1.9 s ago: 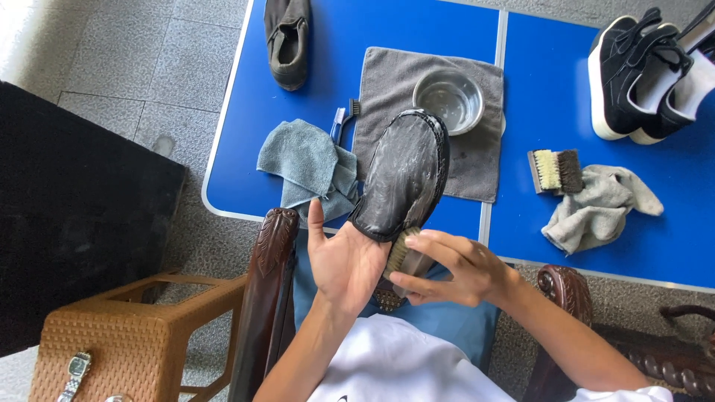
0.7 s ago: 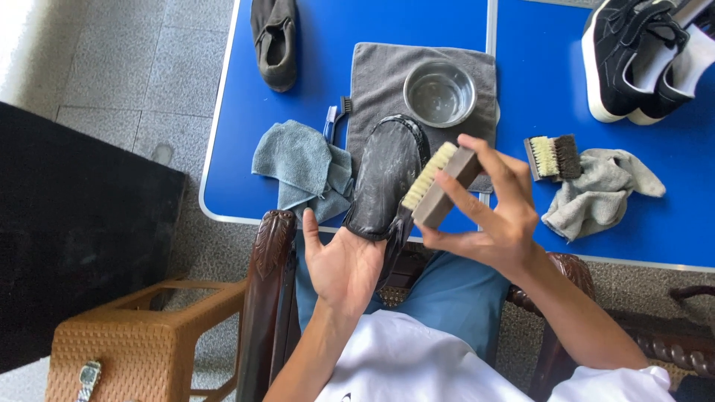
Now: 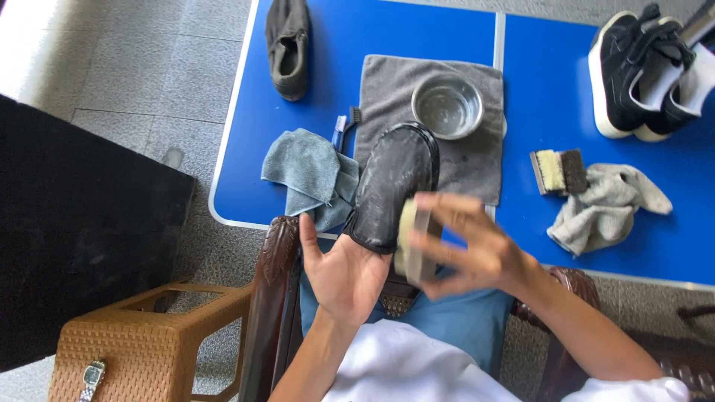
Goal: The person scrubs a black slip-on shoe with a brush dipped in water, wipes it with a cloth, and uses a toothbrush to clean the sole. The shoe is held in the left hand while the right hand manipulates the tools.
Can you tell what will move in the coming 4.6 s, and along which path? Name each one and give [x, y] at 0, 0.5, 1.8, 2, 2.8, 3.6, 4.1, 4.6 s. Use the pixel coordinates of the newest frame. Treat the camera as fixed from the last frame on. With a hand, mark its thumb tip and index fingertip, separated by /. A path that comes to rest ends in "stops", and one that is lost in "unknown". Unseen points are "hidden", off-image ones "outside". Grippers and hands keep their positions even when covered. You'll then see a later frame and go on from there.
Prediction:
wooden scrub brush with pale bristles: [417, 239] [425, 216] [420, 237] [442, 224] [437, 219] [441, 217] [421, 238] [425, 234]
left hand: [300, 219]/[377, 186] [309, 229]/[398, 206] [317, 223]/[413, 199] [308, 228]/[398, 197] [309, 242]/[402, 194] [320, 263]/[382, 200] [317, 265]/[386, 201] [309, 253]/[400, 203]
right hand: [412, 280]/[406, 246] [420, 259]/[419, 211] [427, 269]/[406, 249] [448, 259]/[432, 229] [417, 245]/[435, 204] [419, 243]/[447, 210] [410, 264]/[426, 232] [413, 264]/[428, 231]

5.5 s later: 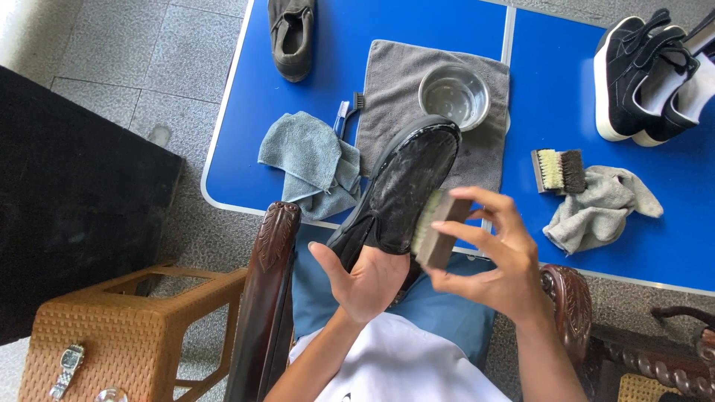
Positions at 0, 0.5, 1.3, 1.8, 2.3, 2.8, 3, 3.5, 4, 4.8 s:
black slip-on shoe: [400, 194] [404, 194] [406, 202] [404, 211] [399, 220] [384, 216] [379, 205] [389, 209] [387, 215] [395, 210]
wooden scrub brush with pale bristles: [440, 229] [432, 236] [439, 241] [442, 223] [478, 180] [430, 211] [411, 235] [438, 219] [429, 221] [425, 240]
left hand: [315, 247]/[416, 199] [320, 246]/[420, 202] [321, 249]/[426, 210] [323, 256]/[425, 208] [355, 288]/[426, 220] [354, 292]/[431, 258] [321, 284]/[418, 236] [315, 274]/[415, 207] [333, 263]/[438, 240] [316, 261]/[433, 227]
right hand: [430, 260]/[437, 225] [417, 272]/[436, 240] [419, 282]/[460, 242] [415, 253]/[441, 229] [446, 197]/[479, 180] [406, 237]/[426, 220] [394, 268]/[412, 238] [412, 251]/[431, 227] [406, 256]/[415, 232] [410, 270]/[409, 263]

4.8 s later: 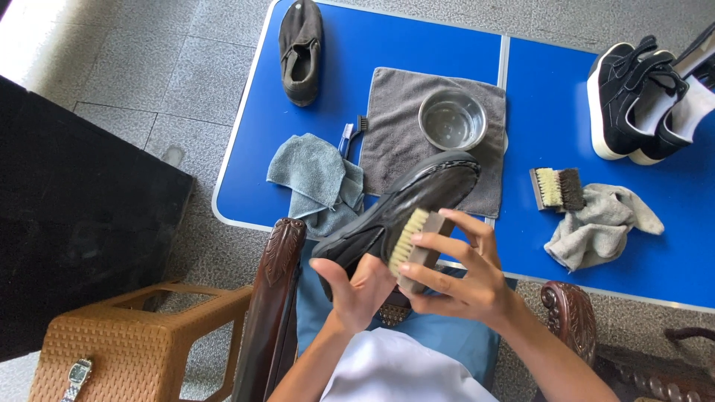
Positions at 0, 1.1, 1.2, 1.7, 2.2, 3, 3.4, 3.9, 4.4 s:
black slip-on shoe: [391, 219] [399, 216] [399, 217] [407, 213] [403, 211] [400, 214] [391, 225] [383, 235] [380, 234]
wooden scrub brush with pale bristles: [420, 248] [423, 241] [432, 241] [455, 228] [457, 208] [454, 207] [452, 205] [440, 215] [457, 191]
left hand: [316, 268]/[428, 236] [303, 248]/[411, 212] [301, 245]/[410, 210] [314, 227]/[395, 206] [309, 228]/[395, 203] [319, 248]/[413, 208] [343, 280]/[420, 225] [366, 310]/[421, 242] [373, 308]/[407, 242]
right hand: [406, 277]/[405, 270] [415, 271]/[411, 276] [425, 271]/[418, 277] [439, 257]/[439, 251] [433, 230]/[435, 225] [425, 230]/[437, 221] [427, 231]/[439, 216] [415, 241]/[435, 222] [425, 209]/[438, 195]

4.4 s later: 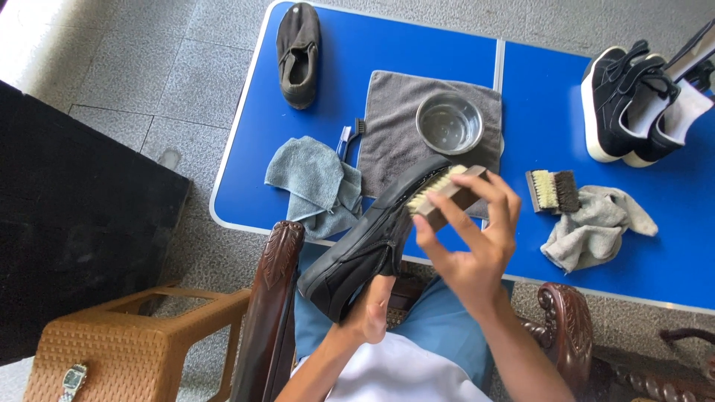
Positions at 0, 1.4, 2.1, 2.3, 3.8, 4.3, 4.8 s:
black slip-on shoe: [374, 238] [371, 221] [375, 231] [374, 226] [377, 220] [385, 223] [394, 225]
wooden scrub brush with pale bristles: [448, 195] [409, 217] [425, 206] [414, 222] [407, 233] [424, 225] [457, 204]
left hand: [368, 312]/[402, 246] [299, 286]/[389, 223] [326, 286]/[398, 226] [324, 285]/[409, 224] [315, 275]/[414, 252] [305, 274]/[399, 222] [309, 273]/[408, 218]
right hand: [417, 213]/[429, 199] [384, 248]/[397, 228] [401, 233]/[409, 213] [385, 251]/[393, 240] [382, 274]/[393, 251] [409, 253]/[417, 235] [428, 225]/[439, 218]

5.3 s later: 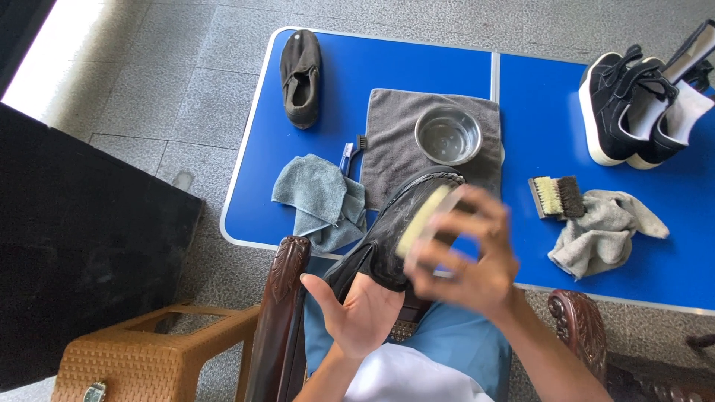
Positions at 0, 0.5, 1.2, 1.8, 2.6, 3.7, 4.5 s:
black slip-on shoe: [390, 233] [390, 232] [392, 223] [388, 226] [388, 221] [397, 223] [405, 229]
wooden scrub brush with pale bristles: [430, 226] [434, 233] [418, 251] [407, 247] [429, 244] [467, 212] [422, 276]
left hand: [304, 279]/[402, 230] [298, 275]/[399, 227] [290, 264]/[387, 223] [300, 267]/[408, 238] [287, 261]/[378, 212] [291, 251]/[386, 218] [316, 239]/[389, 223]
right hand: [412, 255]/[420, 250] [413, 267]/[426, 253] [396, 288]/[408, 271] [397, 294]/[396, 275] [415, 280]/[421, 264] [436, 241]/[447, 241] [415, 297]/[413, 307]

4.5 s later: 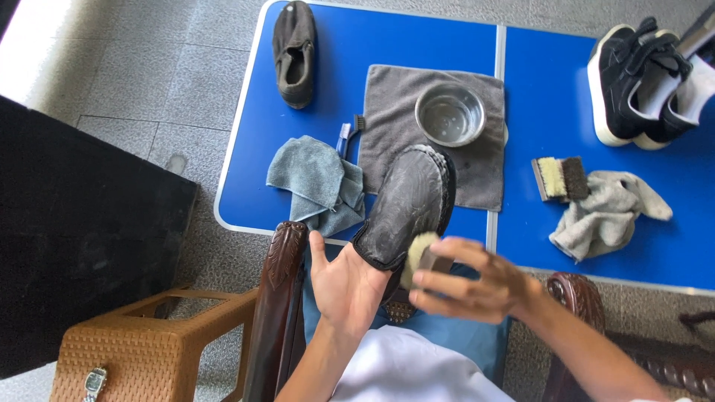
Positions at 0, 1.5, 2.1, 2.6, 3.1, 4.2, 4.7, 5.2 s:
black slip-on shoe: [407, 214] [395, 206] [402, 209] [394, 203] [399, 203] [390, 196] [389, 203] [394, 211]
wooden scrub brush with pale bristles: [425, 262] [446, 207] [440, 217] [424, 237] [407, 279] [428, 220] [416, 249] [424, 235]
left hand: [313, 225]/[389, 208] [305, 224]/[377, 196] [324, 226]/[386, 199] [319, 225]/[377, 195] [322, 227]/[377, 196] [304, 222]/[371, 185] [300, 228]/[375, 192] [312, 227]/[394, 198]
right hand: [417, 284]/[415, 295] [429, 248]/[427, 245] [425, 261]/[432, 252] [415, 268]/[424, 264] [404, 311]/[408, 310] [415, 261]/[419, 243] [406, 289]/[402, 276] [409, 272]/[416, 259]

